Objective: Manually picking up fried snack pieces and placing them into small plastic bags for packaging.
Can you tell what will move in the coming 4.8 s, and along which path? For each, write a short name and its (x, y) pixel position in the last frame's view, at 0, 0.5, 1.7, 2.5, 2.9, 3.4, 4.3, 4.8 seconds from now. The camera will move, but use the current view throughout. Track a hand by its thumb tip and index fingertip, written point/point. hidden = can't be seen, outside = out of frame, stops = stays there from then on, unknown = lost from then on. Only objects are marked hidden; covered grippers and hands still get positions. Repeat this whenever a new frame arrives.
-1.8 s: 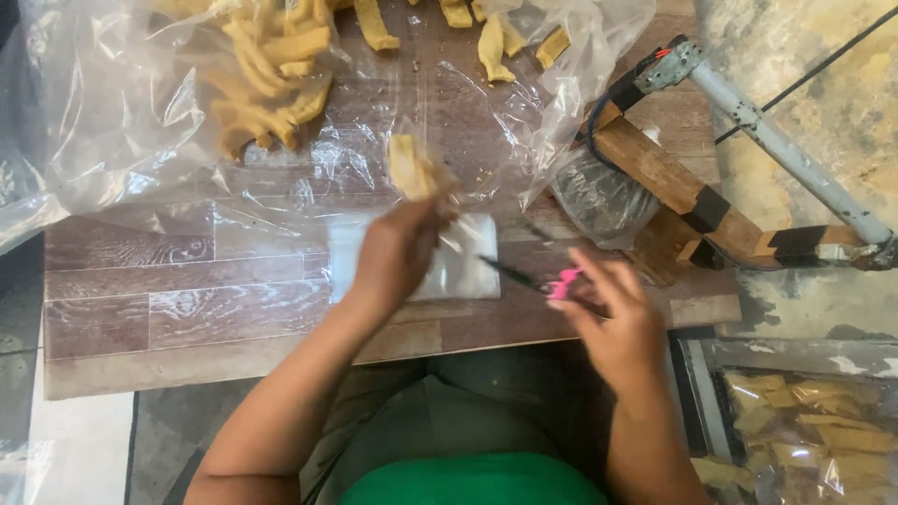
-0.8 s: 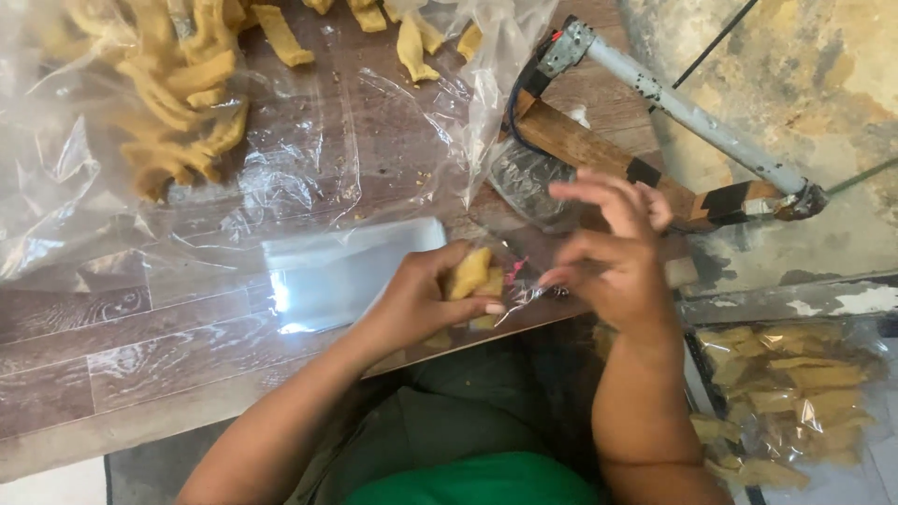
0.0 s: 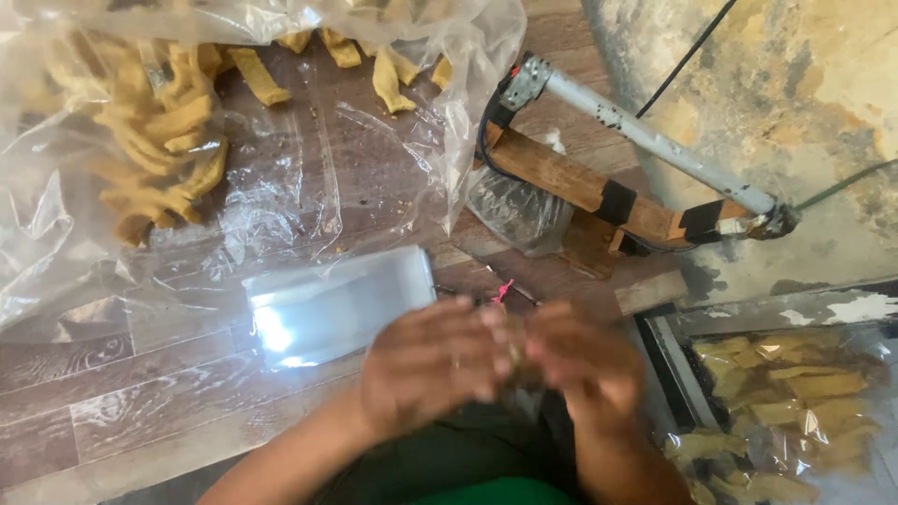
small clear plastic snack bag: (516, 359) (512, 295) (561, 233) (590, 439) (751, 393) hidden hidden hidden
small clear plastic snack bag: hidden hidden hidden hidden hidden hidden (337, 304) (356, 315)
left hand: (481, 385)/(497, 374) (488, 270)/(508, 262) (556, 170)/(552, 169) outside/(652, 410) (685, 412)/(682, 349) (538, 348)/(533, 329) (375, 332)/(376, 332) (293, 322)/(303, 333)
right hand: (557, 362)/(536, 346) (582, 273)/(568, 247) (642, 212)/(665, 208) (578, 384)/(641, 344) (779, 398)/(782, 405) (671, 307)/(720, 310) (402, 324)/(404, 322) (445, 267)/(437, 267)

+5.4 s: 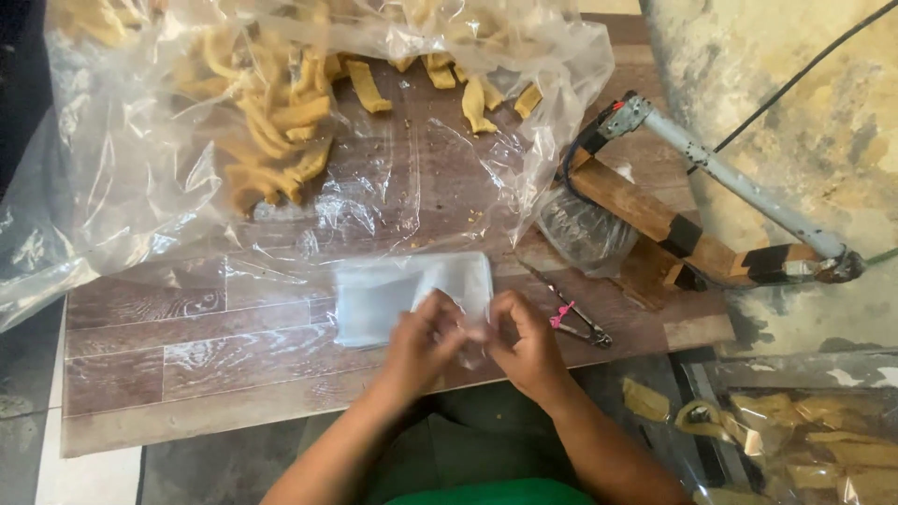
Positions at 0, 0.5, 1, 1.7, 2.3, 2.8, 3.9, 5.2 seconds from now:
metal tongs with pink band: (560, 311) (553, 311) (416, 228) (455, 175) (482, 253) (463, 226) (454, 278) (515, 247)
small clear plastic snack bag: (455, 306) (430, 271) (376, 264) (332, 246) (327, 218) (357, 220) (370, 217) (399, 215)
curved yellow fried snack piece: hidden hidden hidden (396, 112) (394, 230) (360, 225) (350, 207) hidden
yellow fried snack piece: hidden hidden hidden hidden hidden hidden (395, 240) (404, 221)
left hand: (476, 333)/(465, 321) (416, 296)/(424, 285) (384, 324)/(391, 314) (336, 272)/(341, 260) (352, 219)/(359, 203) (359, 228)/(375, 218) (422, 273)/(432, 248) (375, 189)/(380, 174)
right hand: (484, 318)/(502, 329) (554, 335)/(579, 297) (423, 244)/(418, 207) (459, 187)/(474, 148) (489, 271)/(484, 243) (470, 234)/(458, 206) (469, 298)/(464, 285) (516, 269)/(531, 240)

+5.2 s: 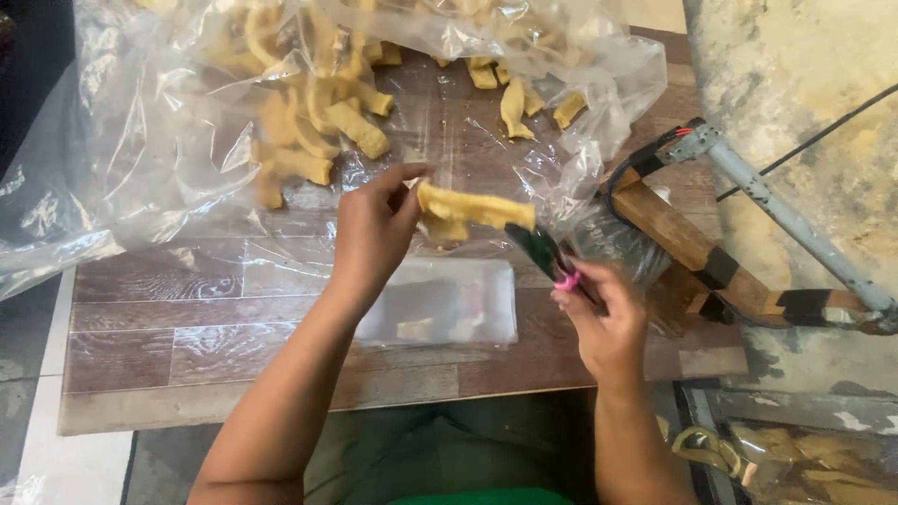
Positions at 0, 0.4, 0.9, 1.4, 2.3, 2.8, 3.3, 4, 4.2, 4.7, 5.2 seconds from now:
metal tongs with pink band: (554, 267) (571, 294) (587, 303) hidden hidden (603, 320) stops
small clear plastic snack bag: (441, 222) (467, 232) (475, 224) (518, 267) (558, 348) (578, 338) (611, 325) (617, 305) (674, 271) (693, 266) (682, 295)
long yellow fried snack piece: (476, 208) (491, 239) (475, 222) hidden hidden hidden hidden hidden hidden hidden hidden
left hand: (419, 193)/(425, 177) (449, 216)/(459, 199) (453, 204)/(471, 191) (605, 314)/(620, 269) (561, 371)/(573, 326) (603, 305)/(598, 307) (618, 295)/(624, 288) (631, 270)/(639, 261) (685, 229)/(685, 228) (727, 187)/(723, 192) (702, 251)/(696, 243)
right hand: (554, 289)/(572, 262) (584, 312)/(600, 289) (584, 327)/(616, 296) (558, 332)/(569, 312) (676, 330)/(664, 305) (627, 312)/(606, 295) (669, 313)/(650, 290) (683, 305)/(681, 304) (760, 280)/(743, 278) (801, 260)/(792, 258) (765, 283)/(792, 293)

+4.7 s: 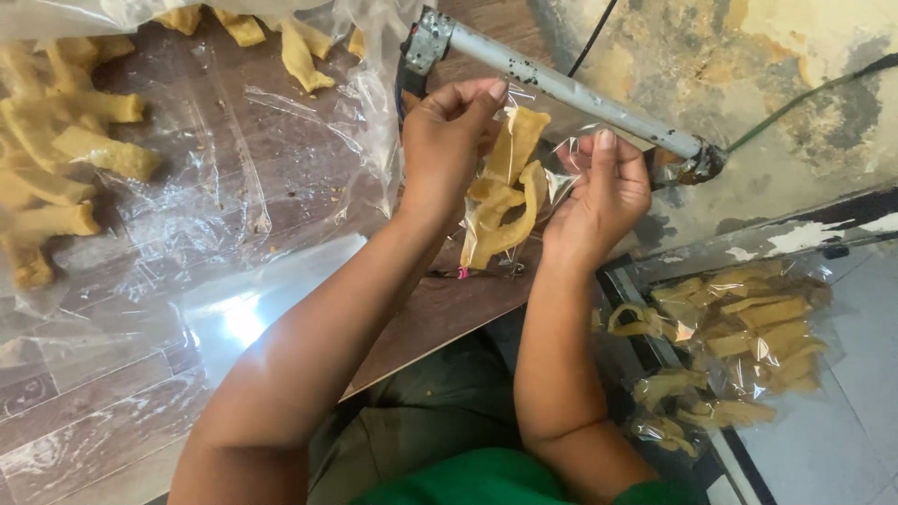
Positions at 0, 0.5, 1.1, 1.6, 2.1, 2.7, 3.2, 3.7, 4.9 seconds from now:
metal tongs with pink band: (464, 271) (464, 271) (464, 271) (464, 271) (464, 271) (464, 271) (464, 271) (464, 271) (152, 268)
small clear plastic snack bag: (508, 185) (491, 228) (477, 346) (588, 327) (782, 301) hidden hidden hidden hidden
small clear plastic snack bag: hidden hidden hidden hidden hidden (285, 305) (291, 307) (319, 310) (298, 324)
left hand: (500, 86)/(503, 92) (491, 173)/(488, 164) (453, 454)/(447, 305) (597, 401)/(593, 290) (591, 418)/(620, 353) (343, 348)/(343, 313) (306, 326)/(317, 318) (311, 335)/(302, 343) (286, 310)/(287, 299)
right hand: (607, 139)/(601, 139) (561, 185)/(590, 186) (445, 310)/(490, 243) (619, 319)/(648, 292) (781, 316)/(849, 330) (372, 336)/(354, 321) (370, 279)/(361, 275) (359, 333)/(379, 298) (180, 286)/(140, 229)

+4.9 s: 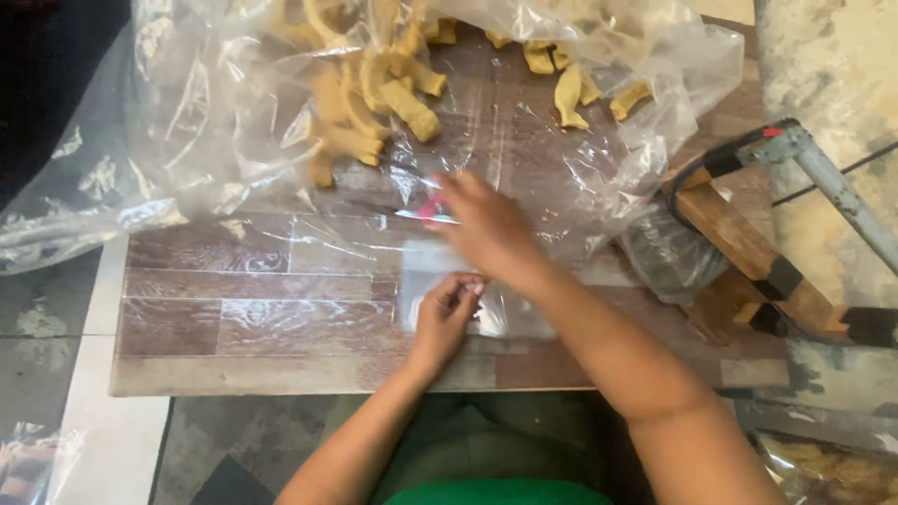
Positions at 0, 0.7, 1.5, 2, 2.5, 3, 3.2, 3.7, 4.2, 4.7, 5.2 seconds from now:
metal tongs with pink band: (424, 209) (506, 65) (489, 111) (555, 202) (606, 270) (566, 251) (568, 226) (573, 248) (589, 258) (551, 278) (540, 298)
small clear plastic snack bag: (481, 304) (481, 296) (483, 297) (497, 311) (466, 234) (468, 233) (464, 227) (446, 173) (443, 217) (469, 230) (455, 249)
curled yellow fried snack piece: hidden hidden hidden hidden (517, 233) (482, 243) (471, 234) (454, 171) (440, 216) (440, 234) (440, 250)
long yellow fried snack piece: hidden hidden (490, 194) (490, 194) (490, 194) (490, 194) (490, 194) (517, 189) (502, 209) (490, 233) (474, 245)
left hand: (481, 289)/(485, 280) (482, 292)/(489, 286) (482, 291)/(490, 285) (490, 293)/(499, 279) (460, 217)/(459, 201) (456, 211)/(469, 208) (428, 209)/(442, 199) (402, 178)/(410, 155) (411, 213)/(427, 197) (458, 226)/(474, 208) (505, 271)/(516, 250)
right hand: (433, 232)/(435, 177) (507, 75)/(524, 76) (501, 126)/(513, 83) (574, 222)/(570, 192) (612, 294)/(615, 258) (593, 268)/(584, 235) (578, 255)/(589, 227) (581, 275)/(588, 253) (595, 292)/(608, 260) (575, 299)/(582, 276) (548, 326)/(553, 295)

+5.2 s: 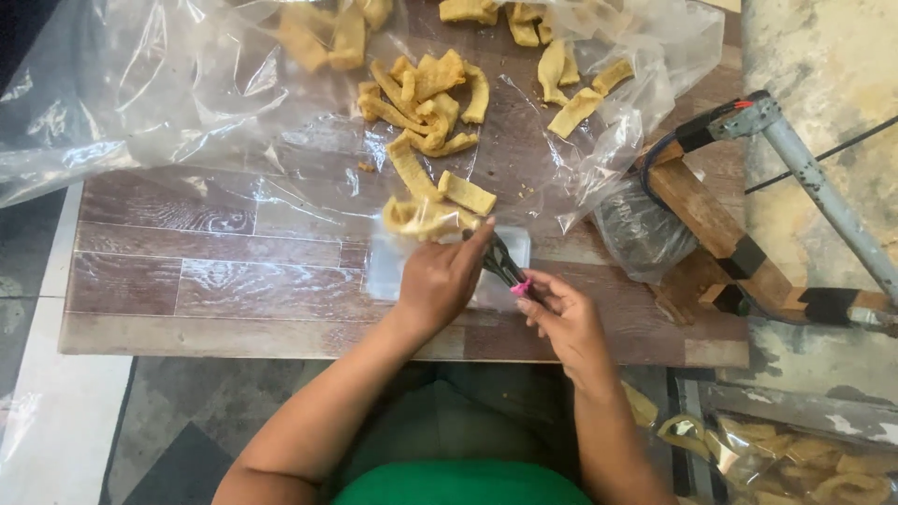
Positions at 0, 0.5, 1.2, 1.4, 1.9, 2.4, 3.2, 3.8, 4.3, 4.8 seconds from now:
metal tongs with pink band: (511, 275) (526, 265) (514, 235) (530, 223) (627, 287) (633, 300) (586, 293) hidden hidden (658, 318)
small clear plastic snack bag: (425, 220) (445, 212) (389, 212) (404, 213) (453, 303) (484, 298) (516, 285) (564, 329) (607, 303) (640, 287)
curled yellow fried snack piece: (410, 220) (426, 206) hidden hidden hidden hidden hidden hidden hidden hidden
long yellow fried snack piece: (446, 219) (450, 203) (388, 216) (418, 234) (453, 299) (476, 302) (498, 293) (535, 354) hidden hidden
flat yellow fried snack piece: (467, 194) (467, 194) (468, 193) (473, 179) (536, 277) (540, 291) (536, 250) (591, 327) (619, 307) (653, 290)
left hand: (475, 245)/(486, 223) (499, 297)/(510, 260) (374, 174)/(380, 175) (418, 233)/(400, 200) (452, 332)/(485, 254) (480, 324)/(510, 267) (502, 310)/(522, 254) (585, 330)/(598, 291) (627, 313)/(635, 262) (664, 242)/(672, 247)
right hand: (517, 303)/(524, 273) (534, 295)/(544, 265) (526, 255)/(534, 236) (538, 249)/(547, 226) (662, 302)/(637, 268) (672, 318)/(652, 280) (585, 322)/(611, 279) (611, 294)/(614, 293) (661, 293)/(656, 282) (701, 292)/(704, 287)

